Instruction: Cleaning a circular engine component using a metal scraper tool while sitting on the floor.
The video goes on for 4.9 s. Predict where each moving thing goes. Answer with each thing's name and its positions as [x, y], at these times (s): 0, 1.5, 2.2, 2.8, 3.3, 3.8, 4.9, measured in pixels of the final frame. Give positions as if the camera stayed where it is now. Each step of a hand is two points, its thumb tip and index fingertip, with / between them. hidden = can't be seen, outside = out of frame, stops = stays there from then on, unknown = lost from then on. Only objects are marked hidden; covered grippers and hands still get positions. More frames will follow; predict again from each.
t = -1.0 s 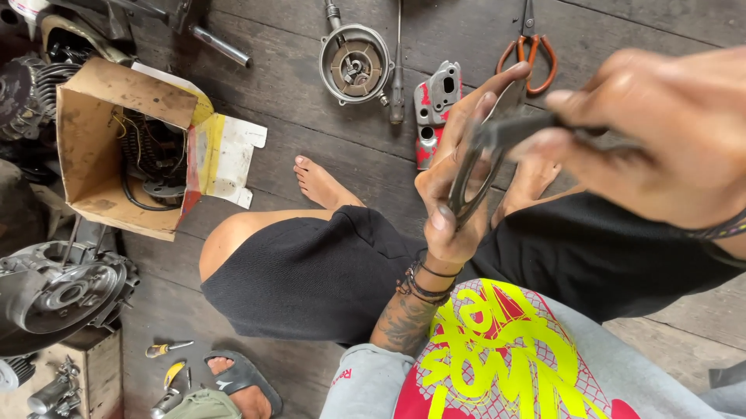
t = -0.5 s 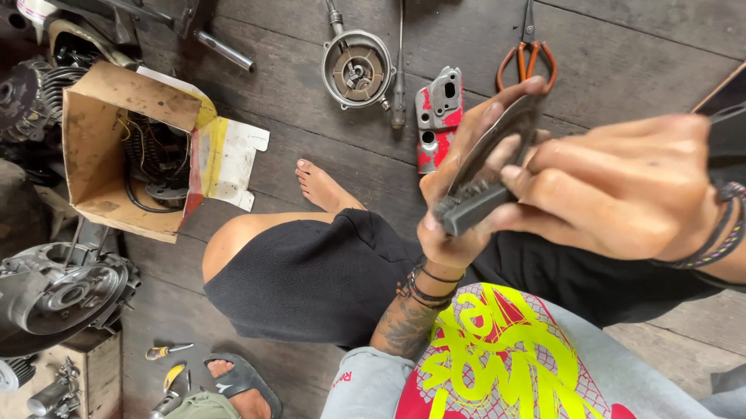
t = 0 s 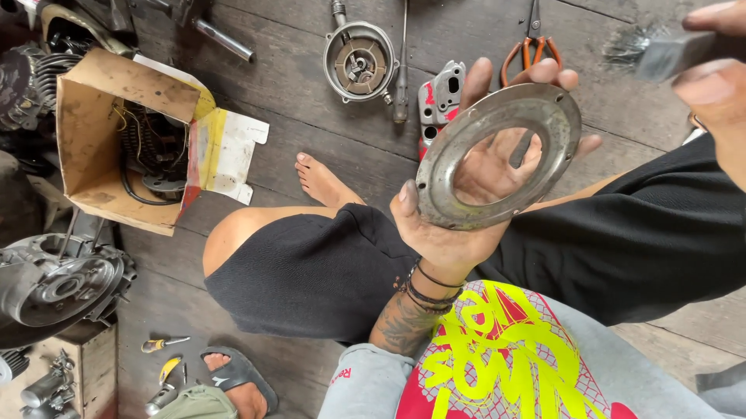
round metal ring plate: [499, 157] [456, 137] [496, 140] [477, 139] [495, 166] [492, 168] [450, 164]
black-handled wire brush: [688, 52] [581, 104] [620, 69] [645, 65] [553, 139] [534, 158] [521, 181]
left hand: [414, 188]/[486, 66] [390, 153]/[433, 56] [392, 129]/[500, 45] [392, 141]/[493, 50] [435, 199]/[500, 84] [435, 202]/[504, 92] [391, 231]/[415, 64]
right hand: [681, 70]/[692, 18] [593, 116]/[616, 97] [569, 119]/[618, 137] [601, 98]/[656, 62] [536, 163]/[585, 139] [520, 179]/[563, 148] [532, 196]/[555, 171]

